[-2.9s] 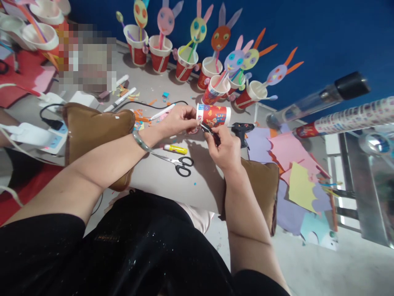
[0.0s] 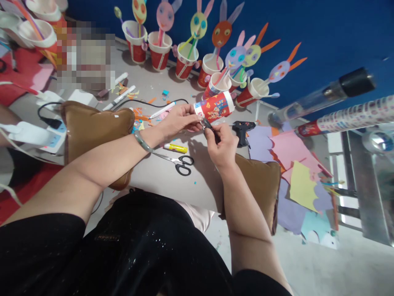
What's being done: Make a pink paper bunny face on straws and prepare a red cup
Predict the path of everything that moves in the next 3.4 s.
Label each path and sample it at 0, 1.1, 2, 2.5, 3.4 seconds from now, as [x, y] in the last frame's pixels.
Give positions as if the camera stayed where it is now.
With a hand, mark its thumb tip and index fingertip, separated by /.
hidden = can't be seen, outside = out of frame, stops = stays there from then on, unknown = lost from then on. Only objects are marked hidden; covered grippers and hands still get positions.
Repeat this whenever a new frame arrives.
red printed paper cup: [214, 107] [215, 108] [216, 109] [214, 118] [210, 118]
small dark craft knife: [211, 128] [210, 128] [213, 129] [235, 128] hidden
left hand: [204, 118]/[199, 117] [203, 121]/[202, 120] [202, 120]/[202, 119] [203, 117]/[197, 121] [197, 113]/[196, 119]
right hand: [206, 128]/[209, 134] [205, 130]/[210, 135] [209, 128]/[211, 132] [225, 123]/[232, 125] unknown

